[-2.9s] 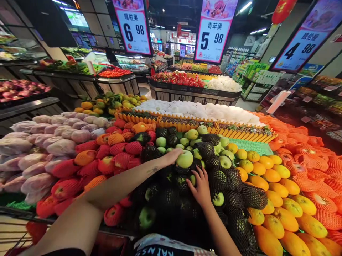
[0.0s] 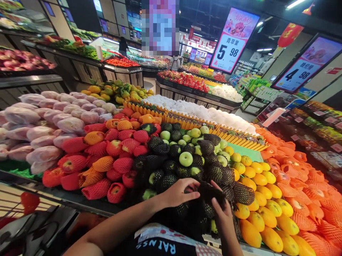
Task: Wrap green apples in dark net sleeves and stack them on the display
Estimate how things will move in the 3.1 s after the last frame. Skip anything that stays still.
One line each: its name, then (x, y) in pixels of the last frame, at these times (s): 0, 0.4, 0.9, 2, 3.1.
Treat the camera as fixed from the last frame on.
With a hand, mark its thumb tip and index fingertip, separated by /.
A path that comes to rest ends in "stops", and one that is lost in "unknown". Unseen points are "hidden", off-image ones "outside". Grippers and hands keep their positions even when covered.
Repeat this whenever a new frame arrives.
green apple: (185, 159) (185, 159) (185, 159) (185, 159) (176, 158)
dark net sleeve: (210, 193) (201, 196) (199, 191) (199, 200) (180, 162)
left hand: (199, 192)/(201, 184) (189, 187)/(188, 187) (187, 184)/(187, 185) (183, 211)/(185, 210) (175, 158)/(175, 158)
right hand: (212, 197)/(212, 183) (199, 205)/(199, 185) (201, 202)/(198, 196) (218, 201)/(207, 199) (186, 154)/(186, 157)

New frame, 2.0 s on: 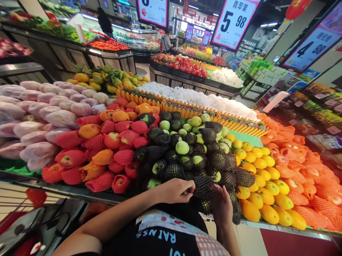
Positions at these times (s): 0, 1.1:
dark net sleeve: (204, 187) (183, 152)
left hand: (189, 197)/(191, 196) (177, 148)/(177, 148)
right hand: (223, 187)/(212, 185) (189, 144)/(188, 146)

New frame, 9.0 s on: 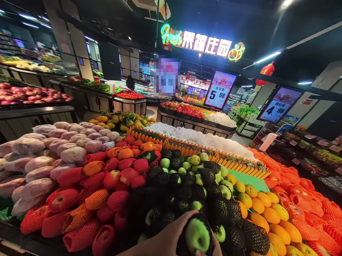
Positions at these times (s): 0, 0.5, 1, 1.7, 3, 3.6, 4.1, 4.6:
green apple: (197, 235) (196, 232) (196, 234) (170, 186) (175, 180) stops
dark net sleeve: (198, 228) (200, 228) (200, 231) (174, 186) (174, 180) stops
dark net sleeve: hidden hidden hidden hidden hidden hidden (169, 191) (185, 203)
left hand: outside/(196, 212) (188, 252)/(195, 212) outside/(195, 213) (172, 198)/(172, 175) (181, 156)/(176, 147) (68, 196)/(57, 193) unknown

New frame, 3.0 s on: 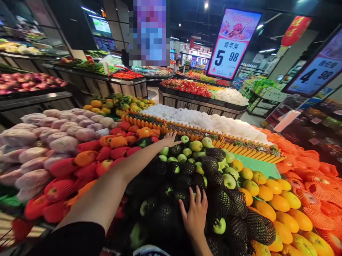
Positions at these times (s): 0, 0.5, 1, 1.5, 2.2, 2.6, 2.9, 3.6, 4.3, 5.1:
dark net sleeve: hidden hidden (163, 184) (175, 207) outside outside outside (194, 206) stops
green apple in dark net: (150, 163) (150, 163) (150, 163) (150, 163) (150, 163) (150, 163) (150, 163) (153, 160) (177, 137) (176, 139)
left hand: (181, 142)/(175, 132) (53, 191)/(43, 188) unknown
right hand: (181, 200)/(190, 188) (181, 204)/(189, 188) (156, 189)/(159, 179) (174, 211)/(188, 202) outside/(198, 249) outside/(187, 255) outside (191, 215)/(195, 209) stops

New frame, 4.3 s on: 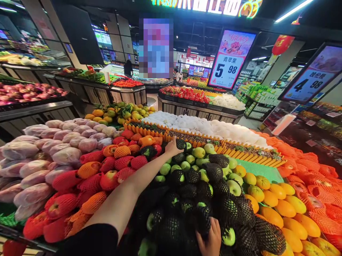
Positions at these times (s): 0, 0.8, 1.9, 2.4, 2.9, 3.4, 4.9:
dark net sleeve: (203, 219) (202, 217) (201, 219) (213, 215) (236, 233) (240, 230) outside
green apple: (166, 158) (166, 158) (168, 157) (167, 157) (165, 160) (168, 214) (189, 219)
green apple in dark net: (149, 151) (151, 150) (166, 142) stops
left hand: (183, 150)/(176, 138) (152, 155)/(149, 144) (169, 158)/(168, 153) (172, 160)/(169, 154) (165, 151)/(165, 157) (167, 213)/(171, 205) (194, 232)/(192, 201)
right hand: (199, 228)/(202, 220) (199, 227)/(201, 221) (199, 227)/(202, 221) (210, 227)/(214, 225) (239, 245)/(244, 235) (234, 243)/(240, 241) outside/(242, 240)

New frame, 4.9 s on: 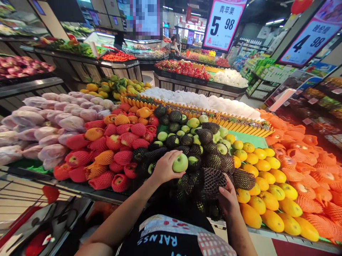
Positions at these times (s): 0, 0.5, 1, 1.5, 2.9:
dark net sleeve: (212, 183) (209, 182) (197, 201) (186, 206) (193, 196)
left hand: (184, 171)/(183, 152) (183, 170)/(176, 147) (198, 198)/(203, 188) (182, 208)/(177, 197) (185, 191)/(184, 191)
right hand: (219, 186)/(219, 174) (218, 190)/(219, 171) (203, 209)/(205, 189) (190, 208)/(198, 201) unknown

